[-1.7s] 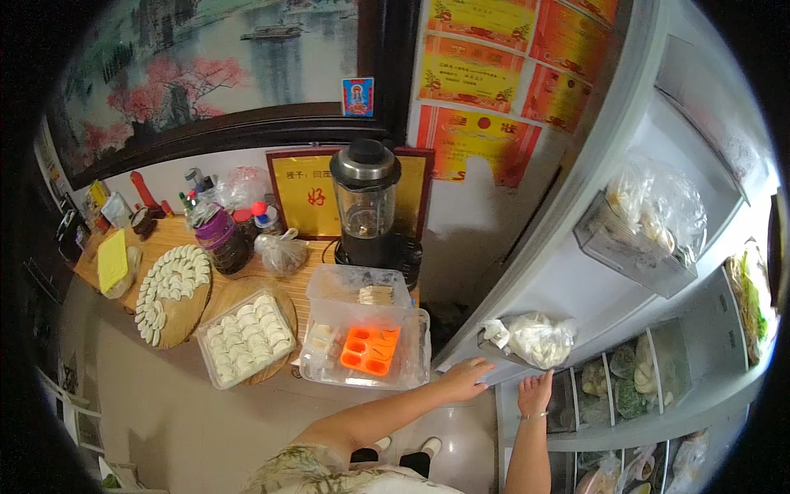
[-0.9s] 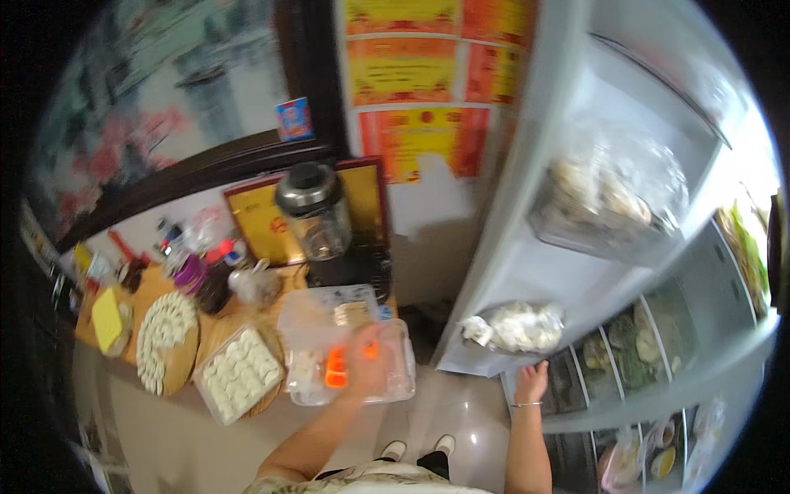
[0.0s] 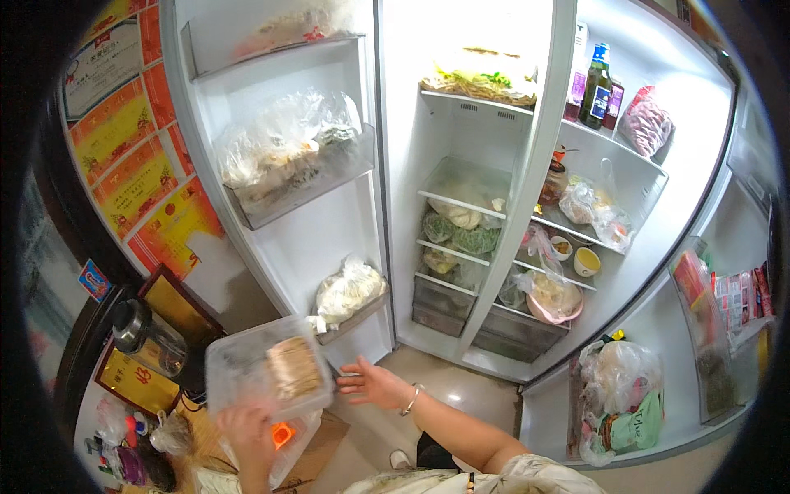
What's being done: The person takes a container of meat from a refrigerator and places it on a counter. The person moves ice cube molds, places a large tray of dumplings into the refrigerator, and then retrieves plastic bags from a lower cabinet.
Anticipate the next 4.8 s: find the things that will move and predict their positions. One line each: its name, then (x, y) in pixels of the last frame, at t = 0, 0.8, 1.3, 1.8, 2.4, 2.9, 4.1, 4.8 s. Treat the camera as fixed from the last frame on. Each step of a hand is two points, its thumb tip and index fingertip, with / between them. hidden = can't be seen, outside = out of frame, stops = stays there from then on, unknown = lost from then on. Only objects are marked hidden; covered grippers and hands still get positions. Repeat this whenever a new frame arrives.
clear plastic container: (268, 373) (421, 357) (428, 382) (454, 351) (467, 337) (480, 359) (489, 464) (484, 418)
block of frozen meat: (294, 368) (436, 362) (420, 401) (428, 359) (406, 343) (408, 347) (399, 353) (421, 397)
left hand: (268, 422)/(268, 417) (413, 382)/(404, 358) (415, 388)/(410, 376) (420, 341)/(421, 340) (400, 320)/(420, 318) (406, 321)/(430, 330) (399, 333)/(418, 345) (405, 379)/(422, 385)
right hand: (363, 358)/(343, 372) (464, 367)/(470, 338) (465, 370)/(471, 347) (488, 345)/(493, 333) (509, 334)/(507, 323) (509, 373)/(513, 366) (482, 484)/(477, 487) (491, 451)/(489, 454)

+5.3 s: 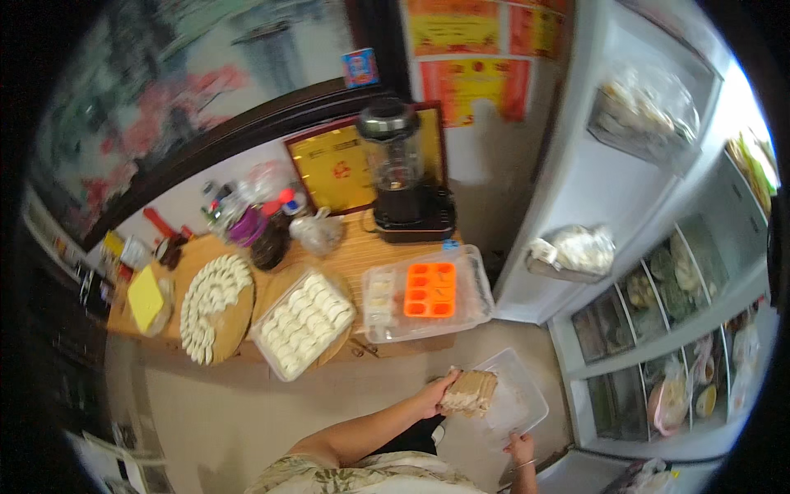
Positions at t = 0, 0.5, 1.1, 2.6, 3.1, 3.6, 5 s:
clear plastic container: (509, 398) (437, 397) (335, 419) (270, 419) (331, 432) (404, 445) (536, 358)
block of frozen meat: (469, 393) (383, 411) (268, 446) (281, 435) (335, 464) (409, 459) (538, 368)
left hand: (455, 372)/(470, 382) (363, 397)/(387, 399) (249, 438)/(265, 432) (268, 426)/(276, 431) (322, 466)/(320, 455) (356, 460)/(353, 446) (508, 365)/(501, 353)
right hand: (511, 435)/(511, 435) (457, 426)/(459, 428) (364, 437)/(373, 436) (307, 430)/(313, 428) (374, 459)/(377, 454) (450, 463)/(450, 456) (602, 370)/(590, 373)

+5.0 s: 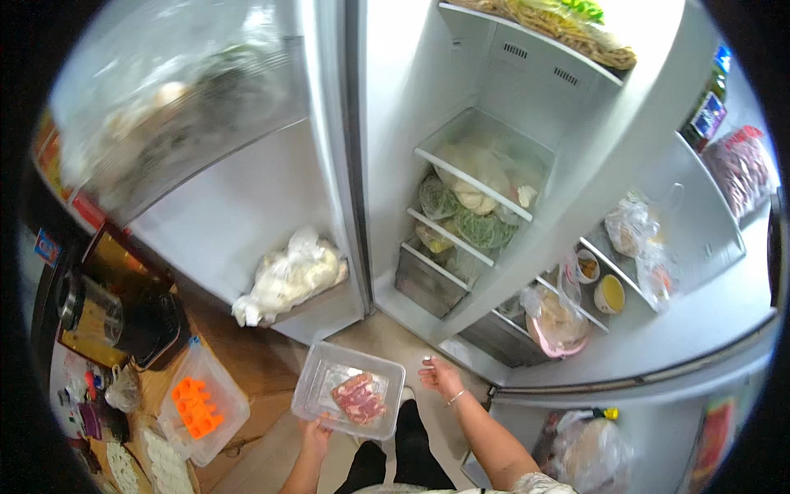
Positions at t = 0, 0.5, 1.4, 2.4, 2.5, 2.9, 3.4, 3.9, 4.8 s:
clear plastic container: (348, 390) (364, 381) (358, 363) (366, 364) (365, 369) (354, 391) (362, 367) (371, 364) (374, 367)
block of frozen meat: (358, 398) (374, 386) (368, 367) (374, 366) (374, 371) (366, 390) (371, 366) (377, 361) (401, 338)
upper freezer drawer: (433, 274) (432, 273) (415, 292) (426, 271) (430, 279) stops
lower freezer drawer: (423, 296) hidden hidden hidden hidden (421, 301) (409, 323) stops
left hand: (318, 420)/(311, 406) (332, 411)/(336, 411) (330, 386)/(325, 374) (337, 380)/(343, 375) (335, 388)/(339, 380) (307, 403)/(320, 400) (337, 383)/(329, 370) (350, 388)/(333, 373) (351, 382)/(341, 367)
right hand: (434, 356)/(423, 365) (451, 292)/(449, 295) (427, 322)/(419, 326) (430, 295)/(428, 296) (424, 309)/(422, 310) (432, 306)/(431, 309) (420, 333)/(416, 335) (389, 360)/(400, 353) (403, 344)/(400, 336)

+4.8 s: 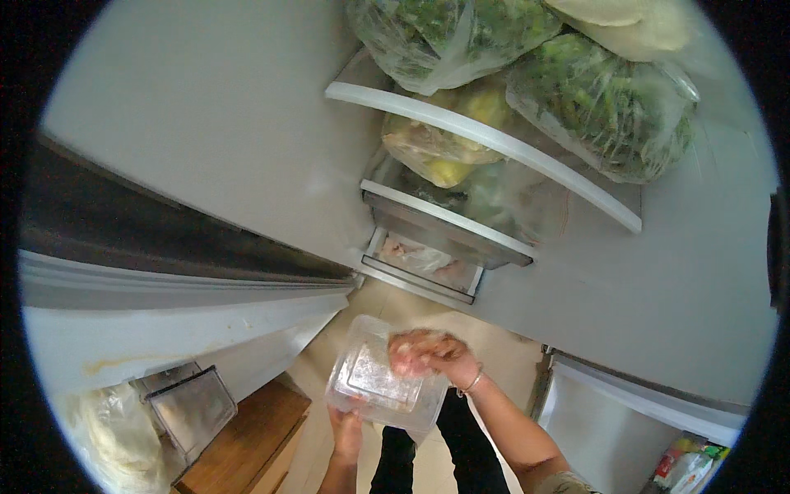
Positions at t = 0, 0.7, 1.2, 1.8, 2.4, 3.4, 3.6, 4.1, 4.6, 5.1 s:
clear plastic container: (385, 378) (382, 388) (367, 396) (383, 404) (406, 389) outside outside outside outside outside
block of frozen meat: (420, 352) (413, 254) (413, 254) hidden hidden hidden hidden hidden hidden hidden
lower freezer drawer: (417, 282) (417, 282) (420, 280) (425, 253) stops
gray refrigerator door with display: (630, 426) (630, 426) (630, 426) (630, 426) (630, 426) hidden hidden (743, 363) stops
left hand: (358, 413)/(338, 388) (351, 424)/(335, 404) (337, 427)/(319, 406) (347, 438)/(335, 415) (363, 414)/(341, 390) outside outside outside outside outside
right hand: (424, 362)/(417, 347) (441, 270)/(439, 263) (423, 283)/(421, 285) (425, 261)/(425, 252) (512, 467)/(509, 466) outside/(590, 491) outside outside outside outside

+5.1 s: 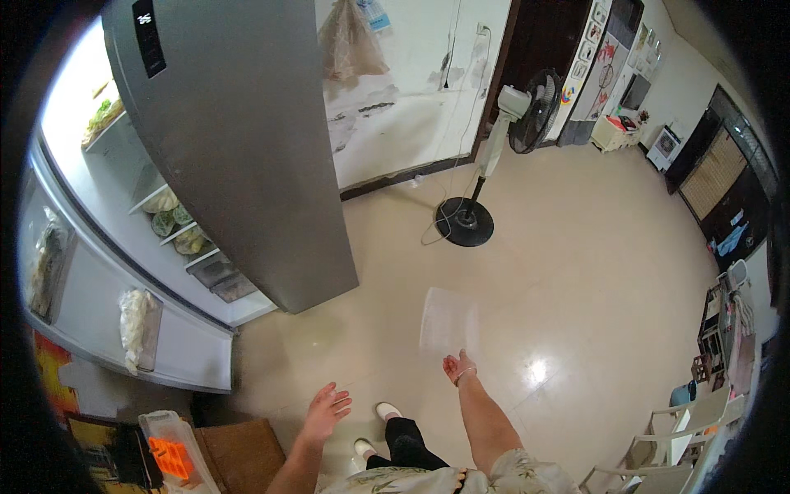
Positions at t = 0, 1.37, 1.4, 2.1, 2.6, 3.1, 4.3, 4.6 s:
orange ice pop mold: (170, 458) (170, 458) (170, 458) (164, 449) (143, 460) outside hidden hidden
clear ice pop mold: hidden (189, 487) (189, 487) (181, 481) outside hidden hidden hidden
left hand: (331, 393)/(336, 387) (227, 491)/outside outside (201, 484)/(205, 484) outside outside unknown
right hand: (461, 350)/(452, 356) (215, 424)/(217, 421) (207, 427)/(207, 423) (184, 430)/(186, 426) (162, 434)/(161, 432) (193, 493)/(191, 492) unknown

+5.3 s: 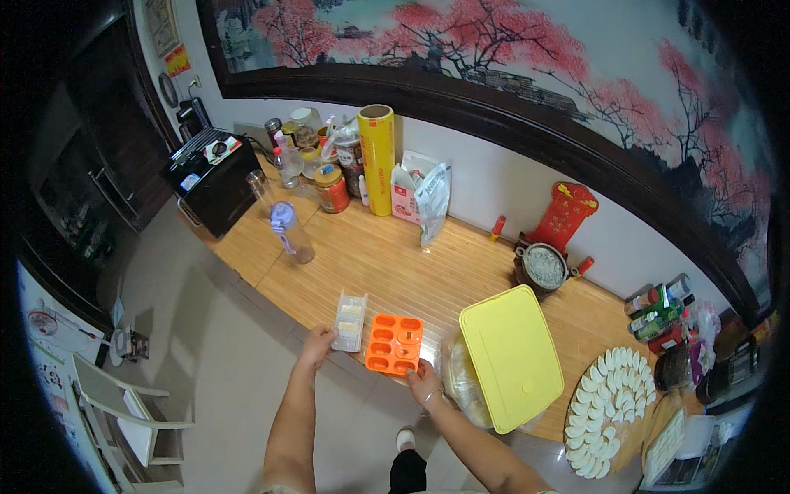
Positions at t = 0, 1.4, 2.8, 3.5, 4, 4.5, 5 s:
orange ice pop mold: (394, 343) (570, 472) hidden hidden hidden hidden hidden
clear ice pop mold: (349, 322) (570, 481) hidden hidden hidden hidden hidden
left hand: (334, 329)/(336, 332) (631, 476)/(628, 475) (644, 454)/(639, 445) unknown
right hand: (410, 369)/(415, 360) outside (650, 453)/(644, 450) unknown

